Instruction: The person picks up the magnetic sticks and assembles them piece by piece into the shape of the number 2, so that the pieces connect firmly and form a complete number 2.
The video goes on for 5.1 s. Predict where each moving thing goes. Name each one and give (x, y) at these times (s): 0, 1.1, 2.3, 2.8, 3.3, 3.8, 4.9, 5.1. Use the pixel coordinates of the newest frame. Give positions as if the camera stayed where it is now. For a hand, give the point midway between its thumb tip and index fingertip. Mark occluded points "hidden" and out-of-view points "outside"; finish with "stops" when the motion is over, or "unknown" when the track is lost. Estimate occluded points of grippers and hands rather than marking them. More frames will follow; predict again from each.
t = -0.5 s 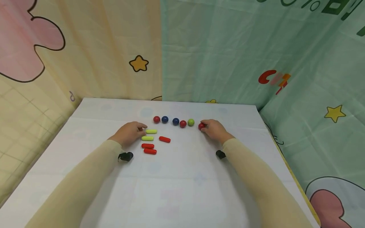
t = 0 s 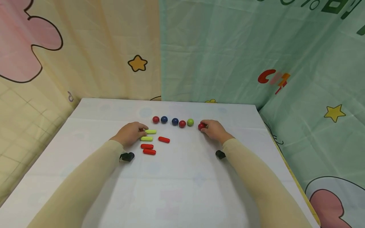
red magnetic ball: (201, 127) (200, 129) (198, 132) stops
yellow-green magnetic stick: (151, 132) (154, 128) (178, 131) (183, 131) (186, 132) stops
left hand: (145, 133) (149, 130) (174, 131) (178, 132) (181, 132) (183, 133) (180, 132) (177, 130)
right hand: (200, 127) (198, 130) (195, 133) stops

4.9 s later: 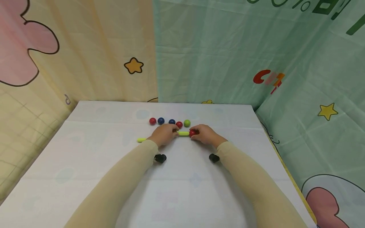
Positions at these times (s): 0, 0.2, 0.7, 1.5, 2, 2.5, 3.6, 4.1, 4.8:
red magnetic ball: (153, 121) (153, 121) (153, 121) (153, 121) (152, 121) (152, 123) (158, 128) (163, 132) (169, 134)
left hand: (177, 133) (174, 131) (159, 121) (151, 120) (151, 121) (151, 123) (157, 130) (162, 132) (168, 135)

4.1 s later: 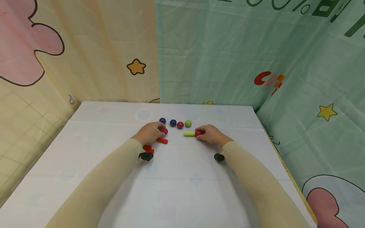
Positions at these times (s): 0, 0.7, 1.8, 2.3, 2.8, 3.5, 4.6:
red magnetic ball: (164, 132) (170, 133) (175, 134) stops
left hand: (163, 132) (169, 135) (174, 133) (176, 134) (175, 134) (175, 134) (170, 134)

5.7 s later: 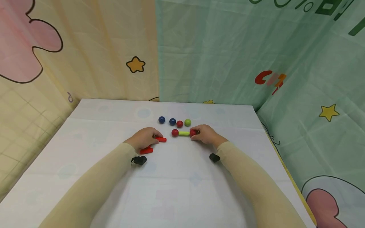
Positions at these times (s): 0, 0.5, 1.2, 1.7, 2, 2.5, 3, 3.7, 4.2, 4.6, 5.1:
red magnetic stick: (161, 139) (162, 138) (175, 139) (179, 143) (180, 142) (187, 140) (188, 139) (187, 139) (188, 139) (189, 140) (191, 141)
left hand: (159, 141) (161, 139) (172, 140) (177, 144) (179, 144) (184, 144) stops

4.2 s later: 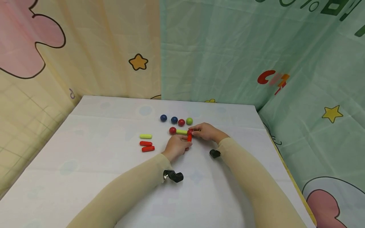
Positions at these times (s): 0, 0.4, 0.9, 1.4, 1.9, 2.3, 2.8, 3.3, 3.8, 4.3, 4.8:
blue magnetic ball: (164, 118) (164, 118) (164, 118) (164, 118) (164, 118) (164, 118) (164, 118) (164, 118) (164, 119) (161, 121) (159, 127)
left hand: (189, 142) (190, 142) (188, 141) (162, 130) (146, 128) (149, 121) (160, 118) (163, 117) (163, 118) (160, 121) (159, 128)

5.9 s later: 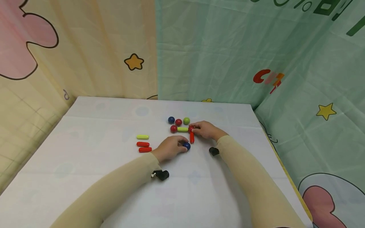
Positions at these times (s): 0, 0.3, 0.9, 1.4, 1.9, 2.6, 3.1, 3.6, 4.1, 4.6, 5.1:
left hand: (187, 147) (190, 147) (192, 146) (192, 146) (192, 146) (189, 145) (159, 134) (142, 137) stops

